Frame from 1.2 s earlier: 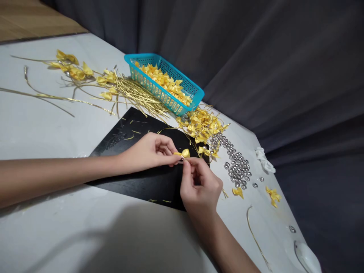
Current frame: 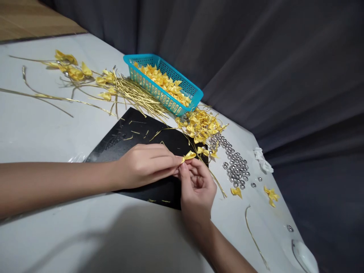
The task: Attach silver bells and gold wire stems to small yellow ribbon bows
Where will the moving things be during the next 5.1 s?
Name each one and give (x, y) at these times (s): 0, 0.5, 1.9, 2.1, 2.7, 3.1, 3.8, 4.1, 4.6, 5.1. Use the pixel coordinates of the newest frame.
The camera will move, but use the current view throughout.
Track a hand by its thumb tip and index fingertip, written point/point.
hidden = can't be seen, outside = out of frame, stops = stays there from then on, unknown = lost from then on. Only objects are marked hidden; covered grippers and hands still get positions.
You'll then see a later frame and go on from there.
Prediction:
yellow ribbon bow with silver bell: (187, 158) (188, 160) (178, 155) (178, 155) (180, 156) stops
left hand: (173, 169)/(185, 167) (173, 171)/(184, 172) (178, 154)/(176, 156) (177, 154)/(174, 158) (180, 156)/(177, 159) (179, 156)/(177, 159) (180, 157)/(176, 160) (180, 157)/(176, 160) (180, 156)/(176, 160) (180, 162)/(177, 166)
right hand: (183, 165)/(183, 164) (182, 167)/(183, 167) (180, 164)/(181, 169) (180, 166)/(180, 170) (184, 167)/(182, 173) (184, 166)/(182, 171) (184, 168)/(182, 172) (183, 167)/(182, 171) (184, 166)/(182, 171) (184, 167)/(181, 166)

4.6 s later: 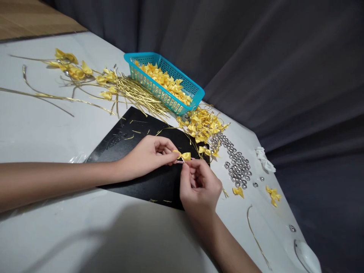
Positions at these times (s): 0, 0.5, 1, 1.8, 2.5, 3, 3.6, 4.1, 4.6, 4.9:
yellow ribbon bow with silver bell: (183, 155) (184, 155) (187, 159) (192, 164) (181, 155) (181, 155) (182, 155) (186, 156) (185, 155) (181, 154)
left hand: (182, 156)/(178, 159) (182, 161)/(179, 165) (177, 170)/(189, 172) (177, 175)/(188, 175) (181, 153)/(179, 157) (181, 155)/(179, 159) (183, 158)/(181, 162) (178, 166)/(185, 167) (185, 159)/(183, 164) (181, 155)/(179, 161)
right hand: (186, 166)/(184, 171) (186, 167)/(183, 166) (187, 167)/(185, 163) (185, 172)/(183, 167) (185, 167)/(180, 170) (185, 166)/(180, 173) (187, 166)/(181, 168) (185, 165)/(182, 164) (186, 163)/(183, 169) (186, 164)/(183, 170)

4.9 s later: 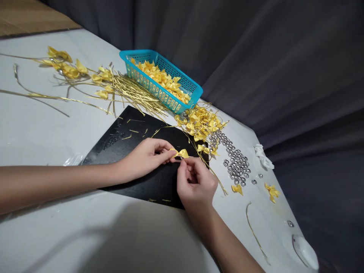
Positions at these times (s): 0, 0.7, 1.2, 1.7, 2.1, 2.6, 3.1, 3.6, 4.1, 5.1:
yellow ribbon bow with silver bell: (180, 153) (180, 154) (180, 154) (180, 154) (182, 154) (184, 155) (184, 156) (180, 160) (180, 161) (182, 158)
pink hair clip: (179, 160) (178, 160) (178, 160) (179, 160) hidden hidden hidden hidden (183, 158) (191, 159)
left hand: (179, 153)/(178, 159) (179, 153)/(178, 159) (179, 154)/(177, 159) (180, 156)/(178, 160) (182, 159)/(179, 163) (176, 163)/(181, 162) (174, 165)/(181, 166) (175, 162)/(176, 168) (172, 164)/(174, 169) (182, 159)/(177, 154)
right hand: (184, 163)/(181, 169) (184, 164)/(181, 171) (184, 164)/(180, 171) (184, 163)/(180, 167) (185, 163)/(181, 167) (183, 163)/(182, 161) (187, 160)/(193, 153) (185, 157)/(181, 158) (201, 150)/(200, 151) (204, 147)/(204, 147)

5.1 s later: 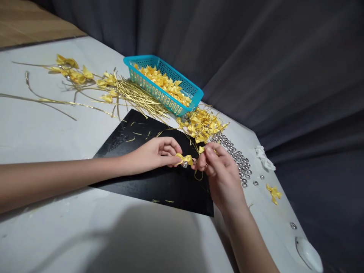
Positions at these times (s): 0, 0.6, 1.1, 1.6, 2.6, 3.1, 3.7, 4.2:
yellow ribbon bow with silver bell: (184, 160) (182, 157) (180, 155) (180, 156) (179, 157) (177, 163) stops
left hand: (184, 161)/(180, 156) (181, 157)/(180, 154) (184, 156)/(179, 155) (182, 153)/(177, 146) (184, 158)/(175, 151) (180, 164)/(174, 156) (188, 167)/(193, 149) (187, 144)/(187, 151)
right hand: (206, 149)/(205, 149) (189, 159)/(185, 161) (181, 159)/(180, 160) (182, 159)/(180, 162) (191, 155)/(186, 156) (210, 154)/(195, 155) (192, 155)/(205, 129) (189, 134)/(184, 130)

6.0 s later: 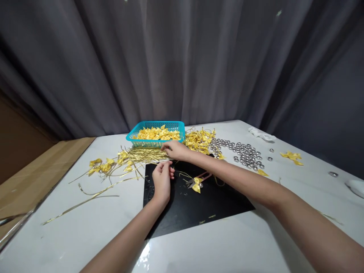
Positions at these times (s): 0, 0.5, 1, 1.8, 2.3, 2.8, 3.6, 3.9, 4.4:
gold wire stem: hidden (185, 166) (192, 169) (195, 166) (200, 174) (200, 176) (197, 168) (199, 166) (201, 165)
left hand: (172, 161)/(173, 163) (196, 166)/(199, 166) (195, 169)/(198, 162) (191, 166)/(201, 162) (192, 166)/(196, 168) (193, 175)/(196, 169) (197, 175)/(195, 162) (196, 175)/(191, 162) (196, 174)/(192, 161)
right hand: (160, 150)/(159, 146) (202, 173)/(198, 175) (216, 164)/(211, 160) (213, 164)/(210, 169) (211, 166)/(209, 171) (207, 171)/(207, 176) (205, 179)/(201, 183) (206, 175)/(200, 177) (205, 176)/(197, 177)

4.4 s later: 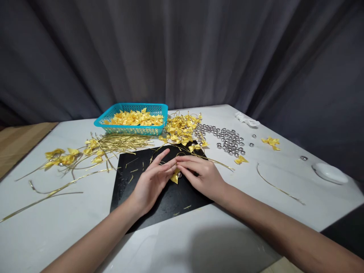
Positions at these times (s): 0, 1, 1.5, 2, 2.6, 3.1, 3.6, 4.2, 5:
gold wire stem: (178, 155) (180, 156) (179, 154) (178, 152) (181, 153) (182, 158) (179, 155) (183, 159) (174, 162)
left hand: (170, 165)/(169, 150) (162, 161)/(169, 152) (162, 160)/(170, 151) (156, 157)/(168, 150) (177, 172)/(179, 154) (178, 176)/(180, 168) (172, 185)/(181, 176) (185, 184)/(189, 186) (174, 164)/(175, 173)
right hand: (181, 167)/(173, 168) (180, 173)/(173, 174) (180, 170)/(174, 176) (179, 173)/(171, 173) (179, 158)/(181, 173) (181, 163)/(179, 164) (179, 167)/(182, 170) (182, 161)/(181, 164) (185, 160)/(180, 157)

